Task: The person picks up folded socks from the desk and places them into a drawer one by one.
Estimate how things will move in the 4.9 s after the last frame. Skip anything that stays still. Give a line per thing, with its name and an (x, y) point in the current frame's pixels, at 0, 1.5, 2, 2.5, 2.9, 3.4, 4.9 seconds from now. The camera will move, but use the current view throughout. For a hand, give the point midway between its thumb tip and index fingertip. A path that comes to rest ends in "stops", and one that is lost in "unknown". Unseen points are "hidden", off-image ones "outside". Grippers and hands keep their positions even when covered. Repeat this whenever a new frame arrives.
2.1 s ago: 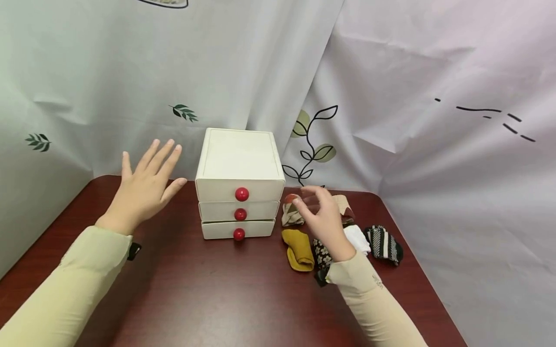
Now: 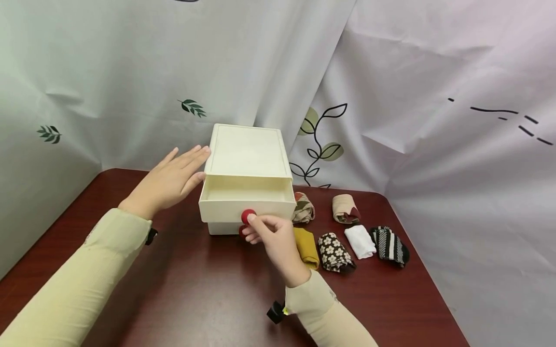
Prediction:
white drawer with red knob: (248, 200) (247, 221) stops
right hand: (241, 222) (240, 271) (244, 273) (294, 256) (311, 218) (310, 200) (299, 210)

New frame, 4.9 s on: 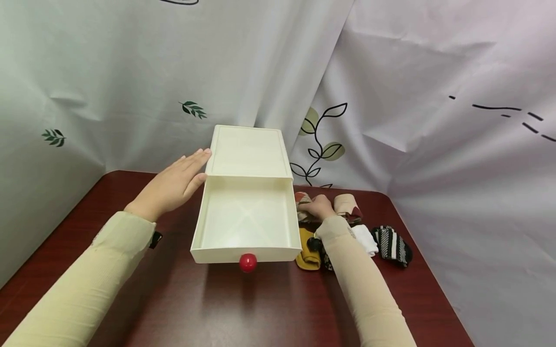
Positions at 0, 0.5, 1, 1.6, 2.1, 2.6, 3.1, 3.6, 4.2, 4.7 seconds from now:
beige argyle folded socks: (303, 206) (305, 202) (308, 196) (315, 189) (319, 182) (296, 187) (259, 201) (235, 211) (223, 217) (219, 218)
right hand: (300, 210) (303, 203) (307, 194) (316, 184) (322, 177) (300, 179) (261, 192) (237, 204) (224, 212) (223, 207)

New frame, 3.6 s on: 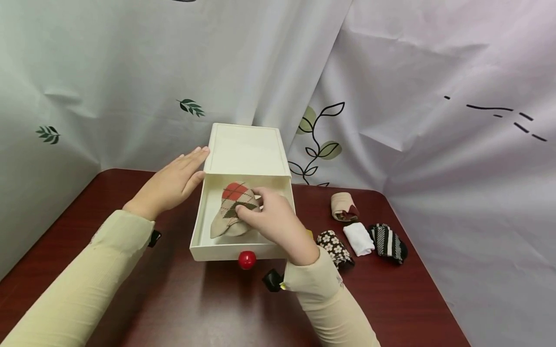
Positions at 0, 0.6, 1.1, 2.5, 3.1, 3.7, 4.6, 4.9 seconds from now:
beige argyle folded socks: (235, 209) (222, 215) stops
mustard yellow folded socks: (309, 235) (309, 235) (309, 235) (309, 235) (309, 235) (309, 235) (304, 245) (302, 247)
right hand: (237, 203) (223, 210) (222, 205) (226, 206) (272, 194) (305, 215) (302, 245) (296, 243)

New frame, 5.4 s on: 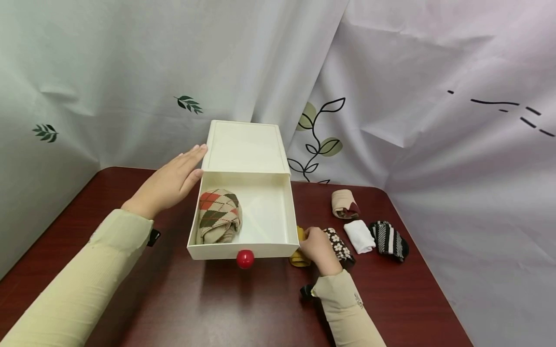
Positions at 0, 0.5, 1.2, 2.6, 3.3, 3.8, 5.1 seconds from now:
mustard yellow folded socks: (301, 247) (301, 243) (306, 228) (310, 192) (274, 191) (262, 198) (262, 213)
right hand: (297, 245) (297, 238) (305, 222) (315, 181) (275, 180) (262, 186) (269, 196)

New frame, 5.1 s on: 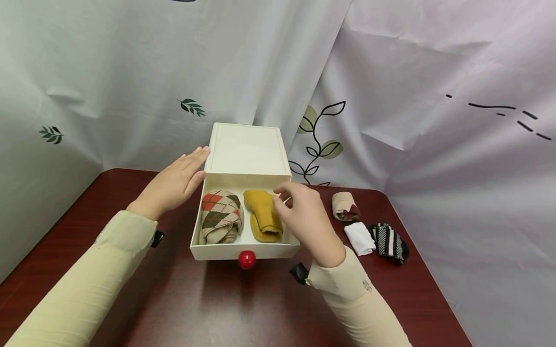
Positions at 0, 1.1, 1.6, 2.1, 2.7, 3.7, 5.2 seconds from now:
white drawer with red knob: (246, 220) (246, 220) (246, 219) (248, 215) (249, 204) (248, 190) (248, 185)
right hand: (271, 197) (246, 270) (237, 277) (240, 265) (241, 238) (240, 207) (246, 211)

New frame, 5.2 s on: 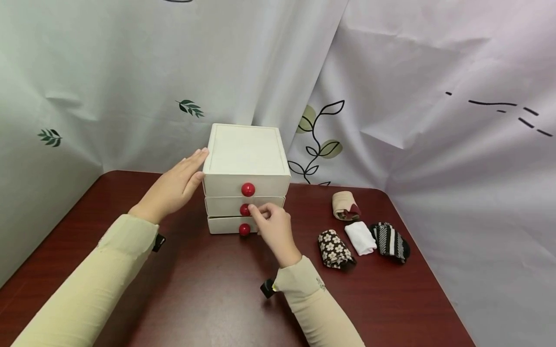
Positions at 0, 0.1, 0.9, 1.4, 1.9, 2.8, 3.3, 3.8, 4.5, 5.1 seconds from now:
white drawer with red knob: (244, 206) (244, 206) (244, 206) (244, 211) (244, 222) (244, 239) stops
right hand: (246, 212) (244, 213) (240, 210) (240, 221) (239, 244) (236, 284) (238, 291) (262, 284) (327, 230) (340, 243)

